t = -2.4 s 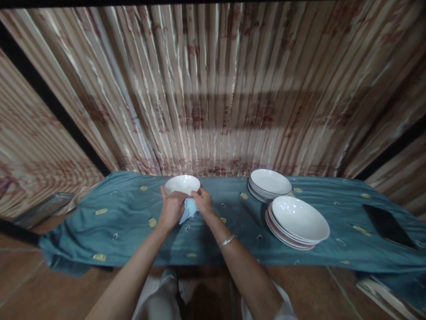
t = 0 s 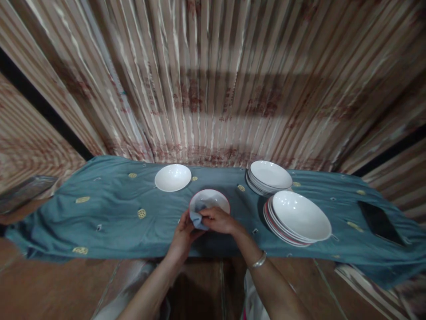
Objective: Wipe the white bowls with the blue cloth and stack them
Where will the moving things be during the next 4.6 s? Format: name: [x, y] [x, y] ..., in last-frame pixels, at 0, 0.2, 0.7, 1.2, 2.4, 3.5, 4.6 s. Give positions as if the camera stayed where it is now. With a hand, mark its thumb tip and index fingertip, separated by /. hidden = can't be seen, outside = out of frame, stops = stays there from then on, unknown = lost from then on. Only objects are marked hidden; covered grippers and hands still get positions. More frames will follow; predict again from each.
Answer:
light blue cloth: [198, 218] [209, 219] [219, 192] [197, 200] [212, 190] [204, 186] [205, 208]
right hand: [203, 220]/[197, 227] [211, 224]/[210, 231] [219, 200]/[214, 199] [198, 212]/[190, 204] [210, 206]/[206, 194] [203, 206]/[196, 194] [208, 219]/[197, 220]

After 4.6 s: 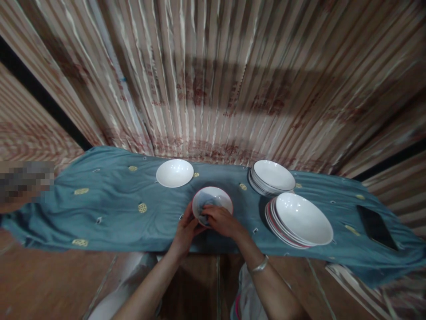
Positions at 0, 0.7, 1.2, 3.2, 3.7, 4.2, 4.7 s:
light blue cloth: [206, 205] [214, 212] [197, 199] [198, 207] [216, 191] [208, 215] [199, 192]
left hand: [201, 216]/[196, 202] [201, 216]/[196, 201] [195, 213]/[195, 204] [193, 209]/[196, 202] [201, 216]/[196, 202] [195, 209]/[196, 201] [197, 213]/[197, 203]
right hand: [210, 217]/[198, 217] [217, 219]/[214, 224] [199, 216]/[188, 211] [197, 212]/[190, 208] [214, 204]/[210, 202] [209, 218]/[202, 221] [200, 205]/[193, 194]

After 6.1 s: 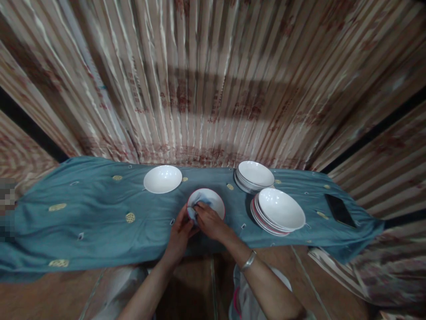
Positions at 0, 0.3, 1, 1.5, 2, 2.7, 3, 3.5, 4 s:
light blue cloth: [197, 205] [207, 210] [195, 205] [199, 229] [224, 204] [215, 191] [201, 195] [199, 215] [218, 205]
left hand: [195, 219]/[189, 204] [194, 218]/[189, 204] [187, 212]/[192, 202] [192, 214]/[191, 204] [195, 215]/[192, 203] [201, 218]/[196, 204] stops
right hand: [199, 216]/[193, 211] [210, 212]/[206, 213] [194, 203]/[194, 210] [199, 231]/[201, 235] [227, 216]/[221, 213] [213, 196]/[207, 197] [199, 207]/[192, 200] [203, 224]/[197, 228] [219, 211]/[213, 211]

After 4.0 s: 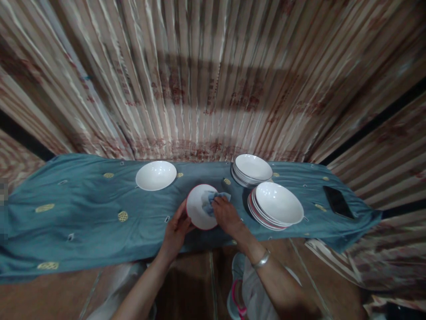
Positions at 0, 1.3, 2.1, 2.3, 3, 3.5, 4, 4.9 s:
small white bowl with pink rim and red spots: [204, 207] [198, 204] [198, 198] [201, 201] [194, 206] [181, 203] [175, 202] [185, 209]
light blue cloth: [214, 201] [222, 203] [224, 190] [202, 194] [204, 186] [199, 202] [186, 214] [192, 187]
left hand: [192, 216]/[187, 200] [184, 212]/[174, 196] [197, 205]/[198, 205] [194, 202]/[193, 201] [184, 207]/[186, 205] [169, 205]/[173, 195] [165, 202]/[168, 193] [177, 206]/[180, 207]
right hand: [215, 207]/[210, 207] [224, 201]/[217, 198] [227, 191]/[225, 180] [199, 213]/[195, 192] [206, 188]/[201, 181] [200, 197]/[199, 191] [179, 233]/[183, 211] [186, 201]/[181, 187]

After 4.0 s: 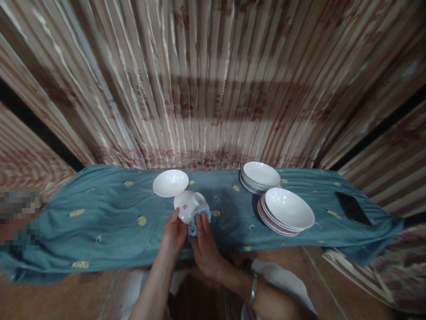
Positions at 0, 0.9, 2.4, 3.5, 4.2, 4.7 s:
small white bowl with pink rim and red spots: [190, 207] [200, 213] [191, 207] [200, 206] [205, 208] [203, 210]
light blue cloth: [200, 218] [205, 192] [207, 215] [206, 202] [216, 222] [216, 220]
left hand: [181, 207]/[183, 198] [193, 210]/[195, 211] [179, 206]/[183, 199] [193, 205]/[197, 202] [202, 213]/[201, 218] [200, 214]/[199, 215]
right hand: [194, 237]/[197, 215] [201, 205]/[196, 192] [208, 207]/[204, 208] [207, 217]/[203, 199] [215, 206]/[209, 212] [213, 210]/[209, 209]

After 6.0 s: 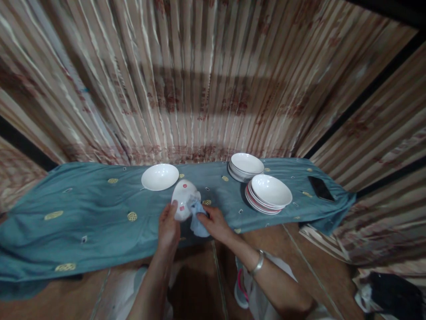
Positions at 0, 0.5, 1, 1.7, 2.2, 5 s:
small white bowl with pink rim and red spots: [184, 200] [193, 198] [193, 192] [206, 199] [205, 195] [192, 196]
light blue cloth: [198, 219] [206, 200] [210, 195] [206, 185] [217, 189] [212, 210]
left hand: [179, 201]/[180, 200] [187, 198]/[187, 198] [187, 193]/[187, 194] [202, 199]/[201, 199] [193, 196]/[195, 195] [199, 210]/[204, 205]
right hand: [199, 214]/[196, 219] [210, 208]/[204, 198] [211, 198]/[207, 189] [210, 189]/[205, 178] [218, 182]/[210, 181] [210, 197]/[208, 205]

